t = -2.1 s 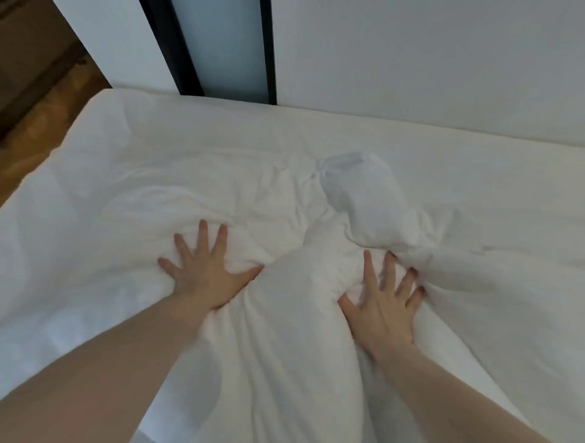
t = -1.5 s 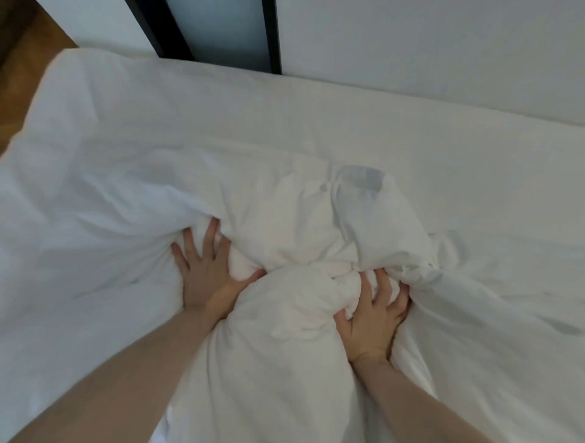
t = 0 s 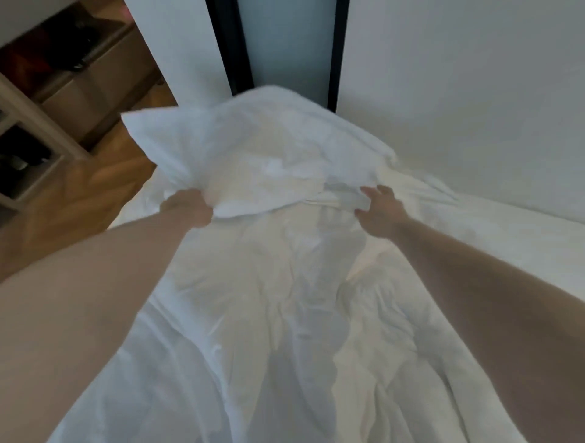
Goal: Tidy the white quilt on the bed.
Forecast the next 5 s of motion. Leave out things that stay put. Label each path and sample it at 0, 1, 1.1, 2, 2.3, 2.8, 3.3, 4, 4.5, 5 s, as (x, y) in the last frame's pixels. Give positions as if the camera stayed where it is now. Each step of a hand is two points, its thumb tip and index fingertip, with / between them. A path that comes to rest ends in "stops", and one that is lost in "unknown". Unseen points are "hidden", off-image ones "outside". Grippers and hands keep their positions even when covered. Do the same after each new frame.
white quilt: (320, 283) (304, 241) (308, 243) (334, 319) (331, 309) (318, 275) (314, 258) (341, 290) (478, 430) outside
left hand: (210, 206)/(195, 198) (234, 206)/(215, 191) (236, 206)/(216, 190) (159, 396)/(143, 403) (214, 223)/(200, 215) (203, 186)/(194, 180) (215, 206)/(207, 189) (232, 212)/(219, 202) (421, 292)/(419, 266) outside
right hand: (356, 208)/(366, 186) (320, 249)/(332, 240) (322, 249)/(333, 243) (306, 344)/(314, 326) (313, 285)/(349, 248) (302, 270)/(349, 247) (316, 260)/(347, 254) (316, 259)/(344, 245) (502, 392)/(498, 359) outside

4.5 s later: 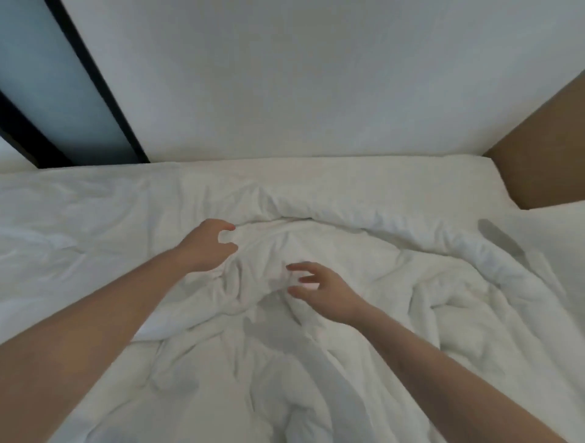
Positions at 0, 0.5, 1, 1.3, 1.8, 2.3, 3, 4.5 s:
white quilt: (283, 320) (366, 311) (415, 303) (457, 352) (426, 360) (532, 305) (559, 242) (465, 276)
left hand: (234, 246)/(232, 227) (420, 254)/(414, 236) (458, 229)/(462, 218) (477, 282)/(470, 258) (476, 273)/(486, 274) (474, 160)/(452, 160) (550, 62)/(531, 56) outside
right hand: (289, 288)/(287, 268) (524, 277)/(552, 263) (530, 304)/(532, 294) (579, 380)/(582, 355) (544, 349)/(528, 331) outside outside outside

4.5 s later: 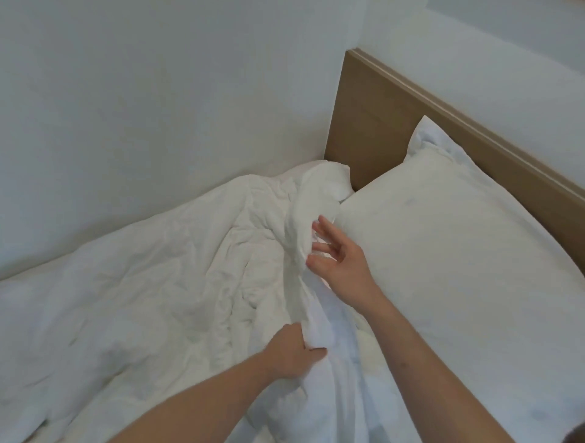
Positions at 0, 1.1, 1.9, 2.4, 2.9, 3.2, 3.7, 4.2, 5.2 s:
white quilt: (201, 320) (201, 332) (201, 332) (201, 332) outside outside outside outside outside
left hand: (331, 352)/(322, 337) (310, 295)/(311, 287) outside outside outside outside outside outside outside
right hand: (310, 260)/(320, 220) (450, 295)/(500, 261) (94, 392)/(93, 338) outside outside outside outside/(7, 343) (4, 340)/(21, 330) outside/(7, 297)

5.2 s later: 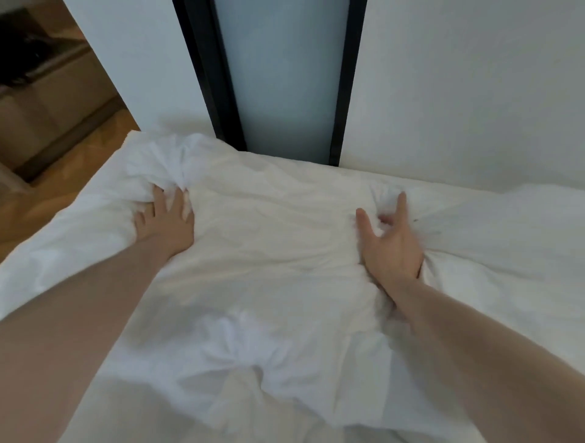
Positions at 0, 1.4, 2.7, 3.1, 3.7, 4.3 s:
white quilt: (311, 283) (276, 241) (333, 259) (330, 291) outside outside
left hand: (190, 211)/(179, 189) (221, 261)/(211, 231) (225, 255)/(213, 226) (225, 257)/(215, 226) outside outside
right hand: (360, 213)/(398, 197) (340, 203)/(351, 182) (348, 309)/(361, 271) (348, 306)/(360, 268) outside outside

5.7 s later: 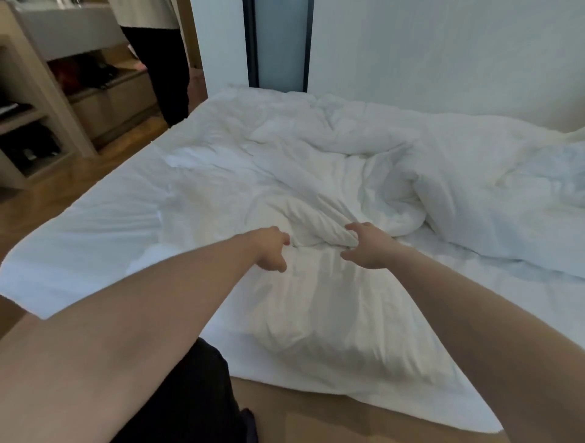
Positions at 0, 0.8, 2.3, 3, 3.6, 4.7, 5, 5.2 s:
white quilt: (356, 178) (369, 166) (295, 206) (380, 203) (403, 188) (490, 241) (510, 243) (510, 243)
left hand: (283, 266)/(285, 240) (257, 218)/(260, 222) (61, 272)/(3, 243) (353, 237)/(357, 237) (353, 264)/(365, 228) (437, 310)/(458, 309) (485, 341)/(495, 330) (485, 328)/(497, 318)
right hand: (341, 253)/(348, 224) (343, 188)/(350, 208) (243, 256)/(240, 264) (409, 270)/(409, 252) (438, 274)/(471, 238) (533, 387)/(526, 376) (584, 350)/outside outside

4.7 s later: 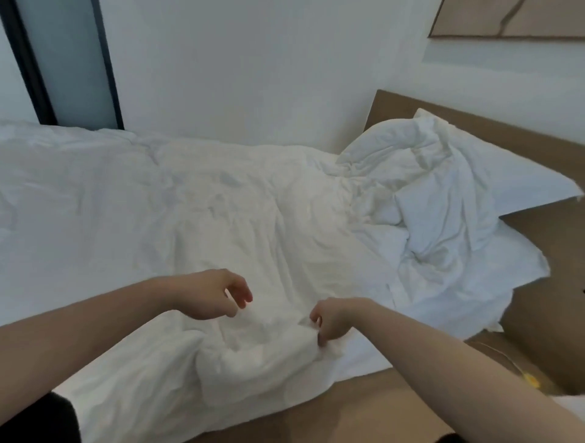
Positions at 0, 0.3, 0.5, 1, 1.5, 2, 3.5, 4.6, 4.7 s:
white quilt: (256, 242) (267, 241) (267, 241) (280, 226) (272, 222) (277, 229) (277, 229) (113, 266) (112, 269)
left hand: (231, 310)/(250, 303) (270, 321)/(281, 309) (272, 311)/(282, 299) (285, 288)/(293, 281) (298, 327)/(301, 284) (296, 302)/(300, 274) (225, 272)/(229, 260) outside outside
right hand: (319, 342)/(318, 335) (340, 301)/(344, 283) (362, 284)/(387, 281) (369, 245)/(368, 248) (338, 259)/(342, 251) (389, 290)/(437, 291) (346, 241)/(351, 212) (119, 353)/(118, 308) (120, 352)/(121, 307)

